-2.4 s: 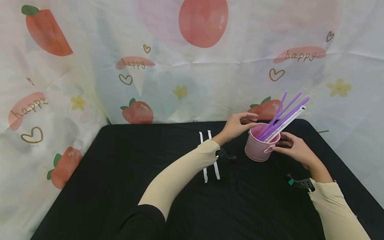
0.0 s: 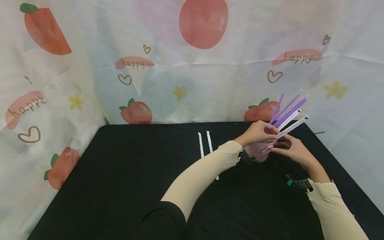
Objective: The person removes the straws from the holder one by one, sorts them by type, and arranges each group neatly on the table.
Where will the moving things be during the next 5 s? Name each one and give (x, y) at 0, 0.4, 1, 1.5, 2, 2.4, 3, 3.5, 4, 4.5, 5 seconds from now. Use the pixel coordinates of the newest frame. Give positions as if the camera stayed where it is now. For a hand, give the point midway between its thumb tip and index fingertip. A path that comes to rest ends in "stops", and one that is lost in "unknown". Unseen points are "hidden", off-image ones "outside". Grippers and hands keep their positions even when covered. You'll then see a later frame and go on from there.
white paper-wrapped straw: (287, 131) (282, 124) (275, 119) (267, 114) (263, 106) (254, 97) (232, 100) (214, 108) (202, 119) (197, 130) (194, 145)
left hand: (285, 136) (283, 131) (280, 123) (273, 114) (269, 101) (260, 93) (238, 96) (220, 103) (208, 112) (204, 123) (200, 135)

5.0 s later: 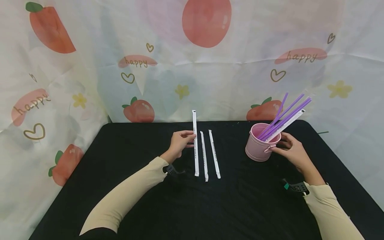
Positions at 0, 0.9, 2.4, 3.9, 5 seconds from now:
white paper-wrapped straw: (196, 143) (194, 154) stops
left hand: (203, 134) (200, 144) (200, 146) (196, 133) (216, 116)

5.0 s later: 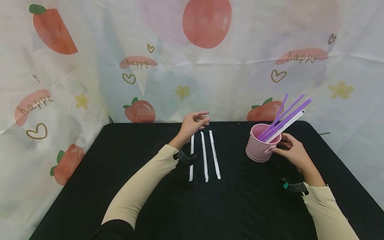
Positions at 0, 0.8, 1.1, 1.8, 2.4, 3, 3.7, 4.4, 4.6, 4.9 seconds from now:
white paper-wrapped straw: (286, 126) (286, 126) (286, 126) (286, 126) (286, 126) (288, 126) (288, 127) (291, 130) stops
left hand: (216, 116) (245, 110) (254, 111) (276, 120) (285, 128) (287, 130) (285, 123) (286, 129) stops

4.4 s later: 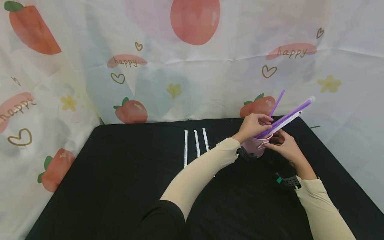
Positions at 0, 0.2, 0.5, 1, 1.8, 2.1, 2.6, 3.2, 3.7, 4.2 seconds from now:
white paper-wrapped straw: (283, 125) (284, 126) (283, 127) (283, 127) (283, 129) (281, 128) (275, 122) (261, 116) (255, 112) (252, 107)
left hand: (278, 124) (279, 126) (278, 127) (281, 132) (280, 134) (279, 132) (277, 127) (269, 118) (263, 110) (259, 102)

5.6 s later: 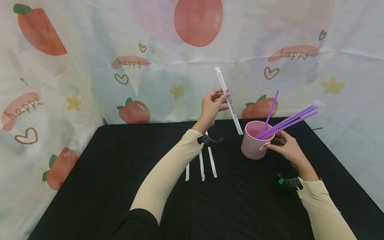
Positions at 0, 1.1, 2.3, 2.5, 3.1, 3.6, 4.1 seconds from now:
white paper-wrapped straw: (229, 100) (190, 128) (173, 150) (173, 151) (173, 153) stops
left hand: (235, 93) (197, 120) (182, 140) (181, 140) (182, 143) stops

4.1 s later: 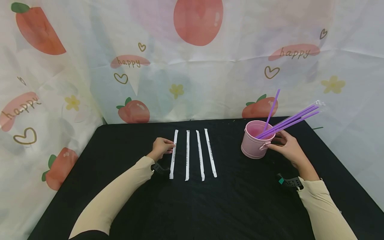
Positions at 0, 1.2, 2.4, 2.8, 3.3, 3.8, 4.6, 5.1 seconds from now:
left hand: (181, 145) (177, 134) (193, 124) (204, 122) (217, 119) (231, 117) (254, 114) (266, 117)

